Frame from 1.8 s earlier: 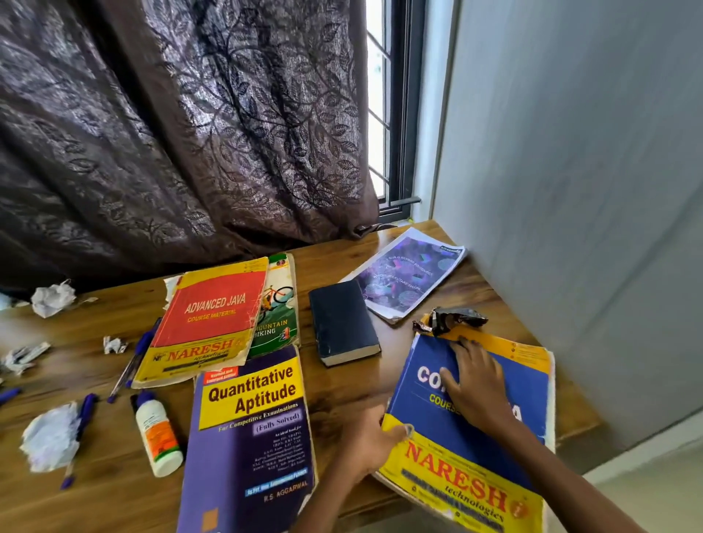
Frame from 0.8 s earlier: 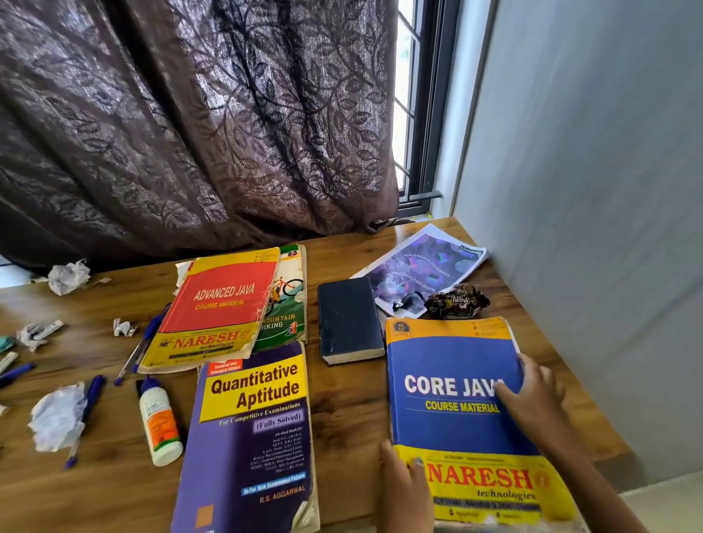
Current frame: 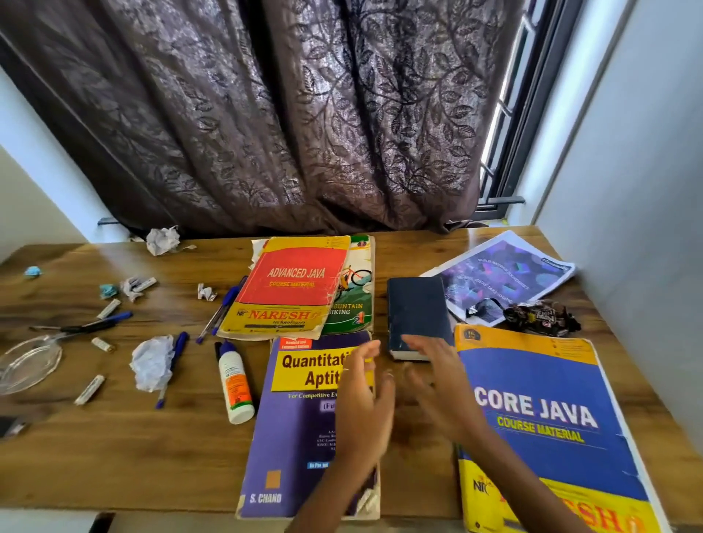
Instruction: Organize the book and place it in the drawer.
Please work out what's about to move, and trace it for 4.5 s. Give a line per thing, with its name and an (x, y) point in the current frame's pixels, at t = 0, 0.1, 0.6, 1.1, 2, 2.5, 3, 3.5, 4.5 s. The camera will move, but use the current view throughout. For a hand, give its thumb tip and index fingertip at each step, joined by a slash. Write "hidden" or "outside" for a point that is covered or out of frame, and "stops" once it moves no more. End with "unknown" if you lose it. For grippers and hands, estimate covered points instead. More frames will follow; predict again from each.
red and yellow Advanced Java book: (290, 286) (290, 286) (285, 284) (280, 283) (512, 348) (565, 460) (553, 449) (558, 450) outside
left hand: (391, 370)/(384, 341) (354, 359)/(343, 332) (312, 367)/(293, 343) (315, 371)/(300, 352) (372, 370)/(378, 357) (494, 432)/(484, 408) (492, 427)/(461, 373) (459, 445)/(453, 397) (324, 416)/(312, 392)
right hand: (403, 363)/(399, 335) (372, 355)/(364, 332) (303, 315)/(310, 309) (300, 302)/(309, 292) (586, 416)/(573, 393) (644, 530)/(635, 509) (596, 483)/(639, 446) (518, 462)/(523, 430) (331, 437)/(357, 418)

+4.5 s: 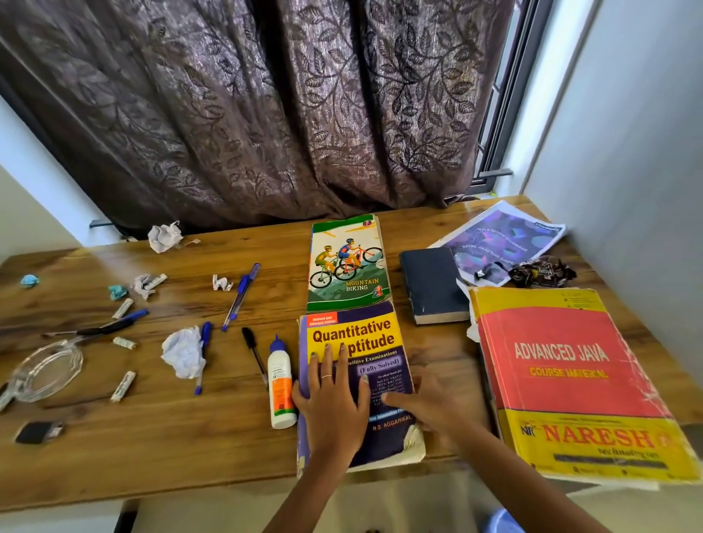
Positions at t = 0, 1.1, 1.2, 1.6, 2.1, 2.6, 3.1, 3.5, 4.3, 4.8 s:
purple Quantitative Aptitude book: (358, 385) (527, 335) (560, 337) (581, 365) stops
wooden desk drawer: hidden hidden hidden hidden (425, 472) (425, 472) (422, 469) outside outside outside
left hand: (366, 379)/(347, 361) (464, 319)/(490, 323) (503, 319)/(517, 318) (551, 359)/(543, 347) (486, 442)/(505, 431) (448, 507)/(444, 434) outside/(465, 513) outside outside outside
right hand: (376, 397)/(393, 379) (594, 350)/(586, 323) (657, 358)/(623, 321) (611, 382)/(619, 355) (616, 428)/(606, 423) (506, 485)/(507, 481) (495, 484)/(502, 473) outside outside outside

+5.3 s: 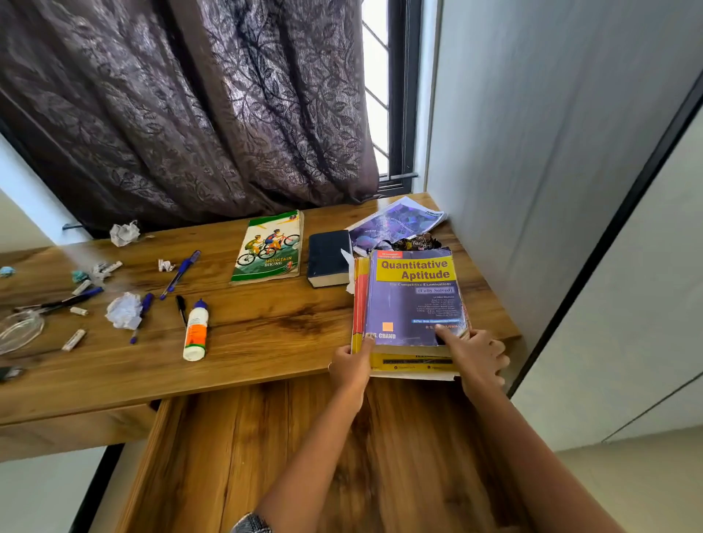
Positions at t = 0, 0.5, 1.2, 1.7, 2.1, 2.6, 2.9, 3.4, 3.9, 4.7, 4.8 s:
red and yellow Advanced Java book: (409, 359) (415, 389) (421, 418) (332, 394) (374, 368) (375, 367) (378, 356) (366, 392) (381, 401) (405, 397) (405, 396)
purple Quantitative Aptitude book: (414, 299) (419, 319) (422, 340) (401, 420) (381, 425) (380, 426) (386, 446) (390, 486) (414, 499) (441, 488) (441, 487)
left hand: (369, 336)/(363, 348) (373, 371)/(375, 379) (392, 356)/(387, 365) (368, 457)/(340, 427) (347, 407)/(330, 394) (345, 435)/(328, 403) (346, 421)/(337, 414) (339, 473)/(342, 476) (374, 483)/(349, 487) (395, 489)/(374, 481) (396, 490)/(370, 476)
right hand: (437, 324)/(472, 335) (449, 361)/(470, 359) (444, 349)/(444, 357) (422, 466)/(422, 424) (406, 428)/(413, 376) (401, 438)/(412, 388) (407, 454)/(417, 418) (412, 486)/(417, 471) (434, 488)/(439, 490) outside/(408, 457) outside/(405, 459)

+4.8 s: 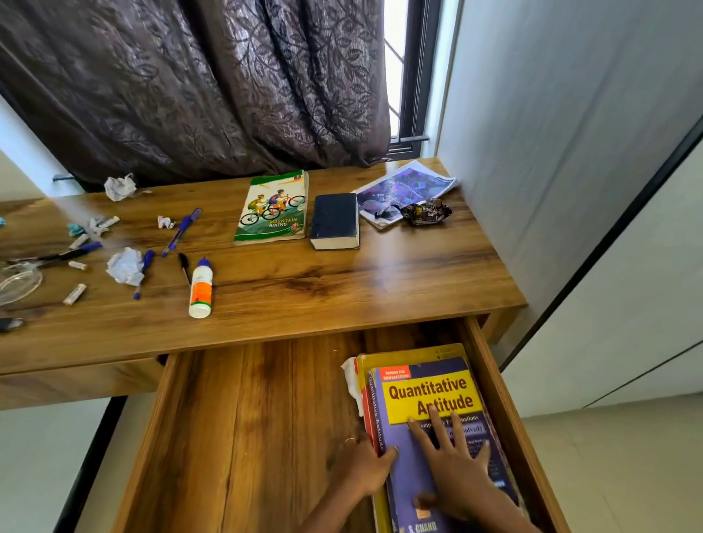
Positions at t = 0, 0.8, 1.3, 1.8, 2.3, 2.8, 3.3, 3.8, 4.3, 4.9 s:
red and yellow Advanced Java book: (409, 358) (360, 354) stops
purple Quantitative Aptitude book: (437, 442) (430, 417) (425, 368) stops
purple patterned notebook: (404, 190) (404, 190) (404, 190) (404, 190) (399, 183) (397, 169) (315, 194) (281, 289) (286, 299) (286, 297)
green Mountain Biking notebook: (272, 207) (272, 207) (272, 207) (272, 207) (272, 207) (272, 207) (272, 207) (272, 207) (272, 205) (250, 181)
left hand: (399, 443)/(373, 430) (419, 436)/(388, 399) (388, 372)/(369, 338) (328, 283)/(312, 273) (326, 286)/(314, 280) (329, 292)/(315, 281) (282, 257)/(298, 257) (255, 301)/(258, 297) stops
right hand: (408, 498)/(409, 415) (416, 414)/(414, 387) (394, 286)/(390, 287) (377, 231)/(380, 226) (382, 213)/(379, 212) (390, 176)/(387, 178) (344, 188)/(335, 180) (304, 288)/(312, 296) (256, 234)/(263, 226) (253, 179)/(249, 173)

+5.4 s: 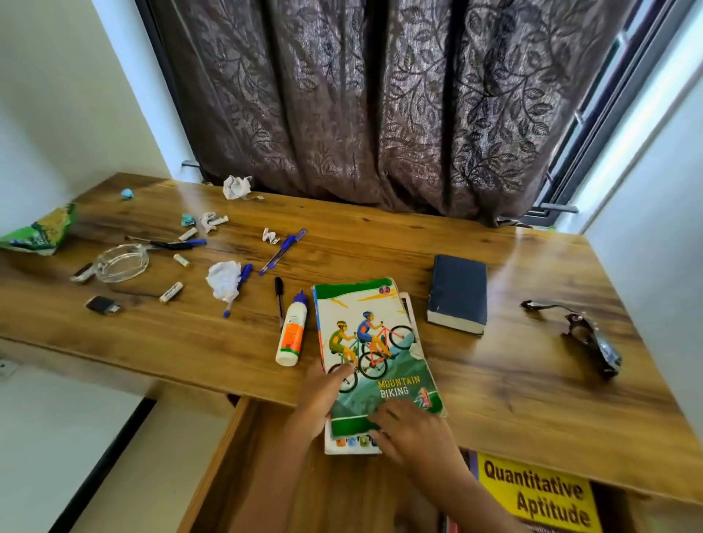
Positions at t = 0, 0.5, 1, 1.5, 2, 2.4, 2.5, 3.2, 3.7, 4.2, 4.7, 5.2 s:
purple patterned notebook: (357, 443) outside (419, 474) (401, 439) hidden hidden hidden hidden hidden hidden hidden hidden
green Mountain Biking notebook: (371, 354) (411, 410) (398, 510) outside outside outside outside outside (378, 526) stops
small dark blue book: (458, 292) (458, 292) (458, 292) (458, 292) (458, 292) (458, 292) (458, 292) (458, 292) (458, 292) (458, 292) (450, 303) (426, 426)
left hand: (357, 363)/(351, 357) (381, 439)/(367, 404) (377, 489)/(360, 443) (346, 483)/(349, 476) (343, 504)/(337, 499) outside outside outside (372, 532)/(343, 485) (407, 415)/(388, 365) (404, 406)/(386, 363) (383, 453)/(389, 435)
right hand: (373, 432)/(373, 434) (435, 424)/(427, 402) (420, 514)/(423, 463) (415, 509)/(423, 473) outside/(421, 507) outside outside (417, 508)/(412, 470) (413, 476)/(408, 455) (427, 304)/(486, 291) (421, 323)/(476, 298) (400, 488)/(457, 414)

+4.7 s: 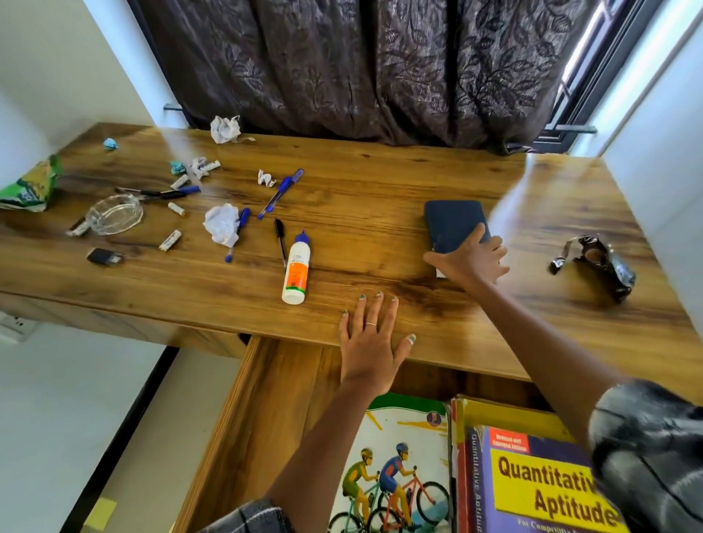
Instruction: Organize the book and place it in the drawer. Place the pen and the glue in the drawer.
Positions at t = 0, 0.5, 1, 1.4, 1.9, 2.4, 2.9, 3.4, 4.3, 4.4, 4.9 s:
small dark blue book: (457, 233) (434, 348) (395, 502) (399, 515) outside (414, 517) (414, 517) (414, 517) hidden hidden hidden
large crumpled white paper: (222, 224) (222, 224) (222, 224) (222, 224) (222, 224) (222, 224) (222, 224) (222, 224) (221, 227) (234, 210) (271, 181)
left hand: (412, 333)/(393, 296) (393, 374)/(398, 360) (377, 475)/(359, 450) (382, 488)/(378, 461) outside/(387, 510) (329, 515)/(335, 493) (155, 390)/(165, 359) (170, 330)/(174, 294) (164, 293)/(187, 272) (172, 290)/(195, 267) (194, 270)/(216, 249)
right hand: (427, 255)/(484, 226) (410, 405)/(466, 336) outside/(419, 489) (402, 470)/(408, 434) (422, 507)/(425, 481) (327, 488)/(336, 452) (194, 408)/(232, 365) (197, 391)/(240, 354) (232, 215)/(233, 201) (243, 200)/(247, 187) (270, 205)/(277, 196)

